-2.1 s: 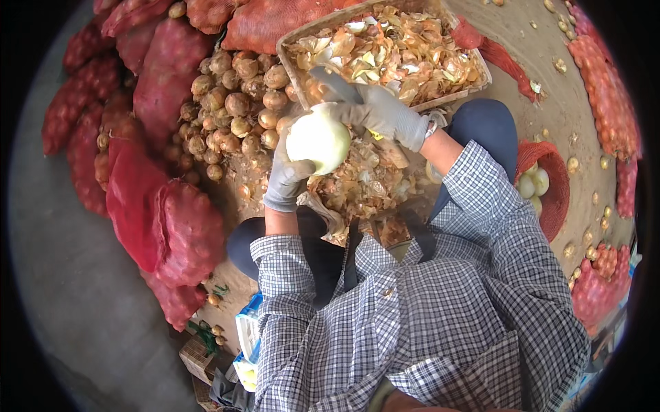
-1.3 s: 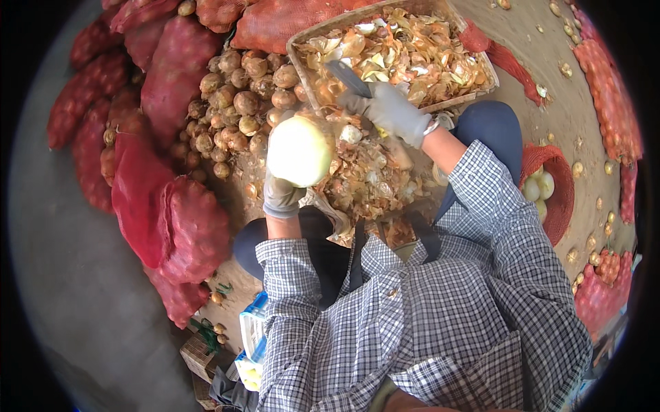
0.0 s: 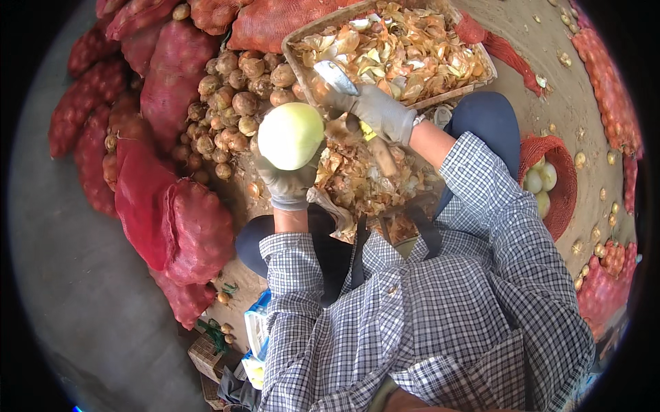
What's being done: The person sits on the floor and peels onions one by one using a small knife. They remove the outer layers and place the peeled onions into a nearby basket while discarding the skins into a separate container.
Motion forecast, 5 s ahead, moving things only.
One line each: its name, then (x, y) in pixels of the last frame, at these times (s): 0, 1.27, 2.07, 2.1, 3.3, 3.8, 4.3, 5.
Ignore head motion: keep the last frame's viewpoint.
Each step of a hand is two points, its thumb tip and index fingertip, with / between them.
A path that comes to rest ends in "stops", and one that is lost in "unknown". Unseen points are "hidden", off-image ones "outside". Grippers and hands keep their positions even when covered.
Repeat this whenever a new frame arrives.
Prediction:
small knife with wooden handle: (359, 115) (360, 83) (370, 76) (387, 54) (381, 103) (344, 141) (363, 134) (360, 141)
large peeled white onion: (291, 136) (320, 167) (287, 360) (289, 345) hidden hidden hidden hidden
large round onion: (244, 103) (244, 103) (244, 103) (244, 103) (236, 104) (309, 154) (321, 143) (327, 132)
left hand: (254, 161)/(285, 112) (277, 200)/(301, 138) (280, 371)/(271, 344) (280, 361)/(273, 336) (253, 107)/(230, 105) (290, 152)/(313, 145) (317, 135)/(307, 138) (312, 119)/(303, 128)
right hand: (327, 99)/(331, 108) (341, 84)/(344, 84) (367, 52)/(368, 54) (377, 44)/(379, 42) (369, 108)/(370, 102) (329, 136)/(330, 134) (353, 132)/(351, 136) (360, 150)/(359, 137)

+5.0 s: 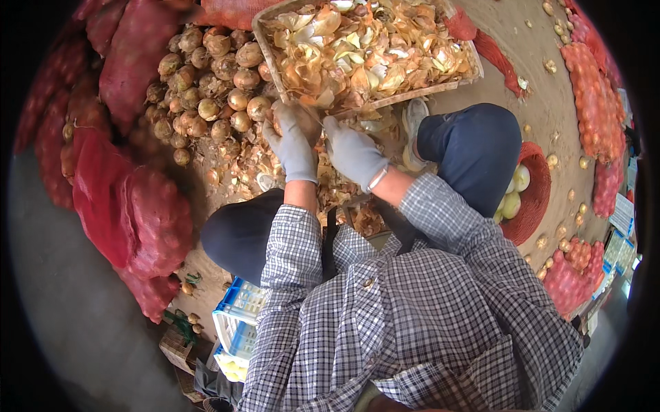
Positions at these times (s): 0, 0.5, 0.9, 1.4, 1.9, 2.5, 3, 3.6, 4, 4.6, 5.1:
small knife with wooden handle: (332, 132) (335, 132) (335, 133) (321, 110) (305, 54) (308, 92) (309, 104) (299, 115) (312, 109) (311, 98) (291, 71)
large round onion: (299, 124) (298, 122) (286, 128) (266, 157) (278, 104) (218, 88) (224, 86) (197, 100) (200, 104) (204, 105) (212, 104)
left hand: (282, 107)/(270, 114) (272, 107)/(270, 115) (254, 111)/(277, 104) (271, 147)/(239, 111) (321, 146)/(230, 73) (260, 88)/(199, 88) (261, 93)/(204, 80) (217, 113)/(194, 89) (192, 141)/(210, 87) (236, 132)/(202, 94) (269, 129)/(182, 90)
right hand: (331, 141)/(331, 127) (339, 142)/(338, 133) (344, 143)/(339, 129) (317, 96)/(297, 105) (291, 39)/(265, 45) (299, 102)/(314, 99) (301, 111)/(296, 107) (288, 116)/(295, 136) (300, 112)/(312, 128) (304, 91)/(307, 119) (267, 87)/(276, 90)

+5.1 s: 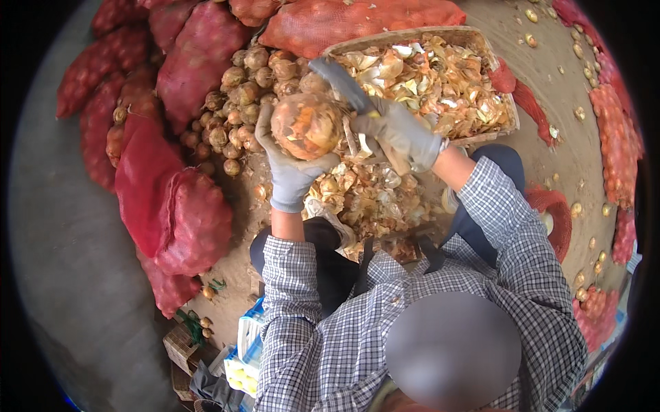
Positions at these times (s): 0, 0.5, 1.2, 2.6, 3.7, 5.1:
small knife with wooden handle: (369, 111) (378, 92) (368, 114) (367, 113) (396, 83) (389, 97)
large round onion: (306, 127) (335, 130) (337, 127) (304, 109) (354, 125) (347, 128)
left hand: (345, 158)/(270, 106) (350, 153)/(306, 106) (318, 120)/(330, 107) (263, 113)/(301, 89) (311, 136)/(332, 102) (338, 144)/(331, 101)
right hand: (349, 122)/(353, 125) (356, 111)/(357, 96) (356, 139)/(360, 121) (384, 120)/(361, 94) (372, 84)/(367, 80) (380, 96)/(377, 88)

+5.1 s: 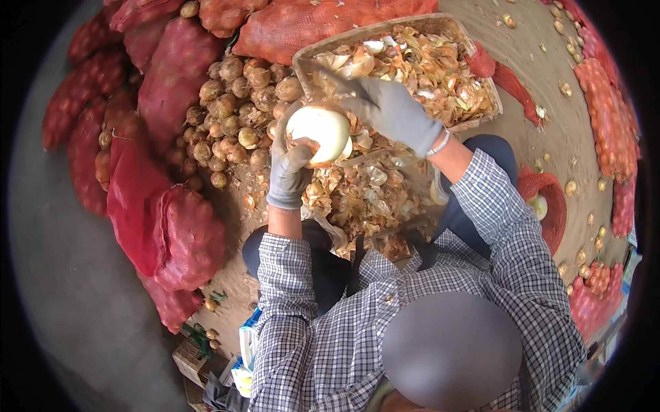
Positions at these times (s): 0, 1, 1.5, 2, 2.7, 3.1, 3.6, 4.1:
small knife with wooden handle: (356, 98) (357, 112) (370, 116) (362, 88) (369, 106) (354, 109) (354, 120) (367, 103)
large round onion: (318, 135) (334, 147) (331, 146) (321, 129) (286, 133) (308, 131) (305, 128) (322, 133)
left hand: (308, 153)/(299, 108) (342, 173)/(310, 108) (325, 166)/(305, 107) (322, 147)/(299, 110) (252, 157)/(278, 116) (272, 152)/(296, 115) (289, 139)/(288, 113) (325, 155)/(300, 107)
right hand: (346, 99)/(344, 90) (349, 116)/(360, 115) (350, 106)/(346, 108) (340, 97)/(348, 101) (366, 103)/(370, 96) (335, 104)/(330, 105) (355, 125)/(351, 112) (345, 112)/(343, 111)

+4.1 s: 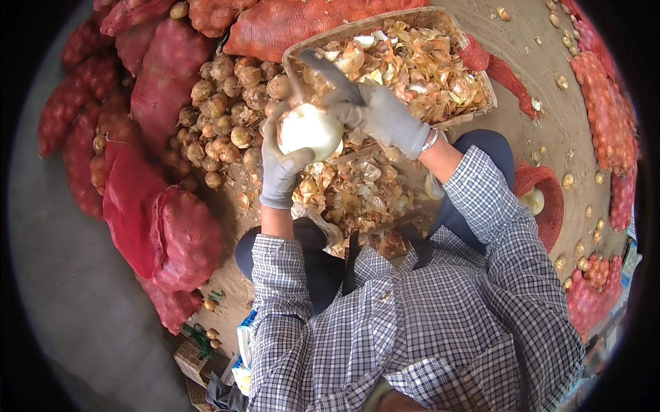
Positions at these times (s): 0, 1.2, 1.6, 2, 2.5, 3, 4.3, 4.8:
small knife with wooden handle: (356, 101) (344, 115) (352, 115) (353, 97) (348, 122) (368, 120) (376, 86) (370, 87)
large round onion: (310, 133) (289, 141) (308, 128) (300, 140) (298, 136) (306, 139) (286, 129) (216, 307)
left hand: (313, 155)/(289, 107) (241, 158)/(275, 116) (280, 132)/(283, 120) (280, 154)/(291, 116) (300, 153)/(270, 112) (303, 167)/(280, 108) (242, 146)/(267, 113) (206, 334)/(200, 302)
right hand: (333, 111)/(332, 109) (324, 101)/(321, 114) (330, 102)/(328, 106) (332, 103)/(338, 97) (361, 132)/(349, 108) (350, 119)/(353, 116) (366, 56)/(360, 65) (354, 84)/(353, 84)

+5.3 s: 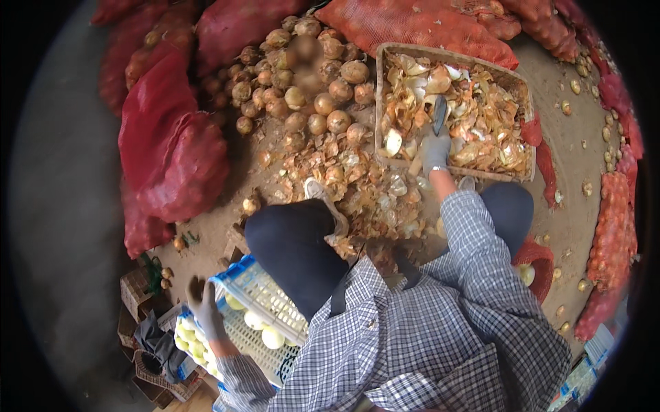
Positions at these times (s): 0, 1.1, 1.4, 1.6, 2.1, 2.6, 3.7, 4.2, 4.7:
small knife with wooden handle: (432, 134) (421, 142) (415, 140) (419, 141) (396, 171) (396, 174) (380, 166) (385, 165) (391, 151)
large brown onion: (355, 72) (320, 115) (357, 152) (378, 156) (363, 155) (366, 151) (363, 148) (364, 149) (353, 155)
left hand: (208, 284)/(195, 276) (320, 111)/(319, 106) (354, 136)/(352, 132) (384, 167)/(367, 137) (361, 148)/(353, 142) (348, 128)/(366, 135) (342, 125)/(357, 128) (348, 126)/(364, 131) (309, 139)/(351, 125)
right hand: (426, 125)/(428, 124) (417, 136)/(422, 131) (409, 131)/(417, 120) (410, 143)/(419, 122) (382, 174)/(382, 160) (390, 174)/(397, 169) (381, 176)/(384, 172) (384, 174)/(385, 173) (391, 172)/(389, 168)

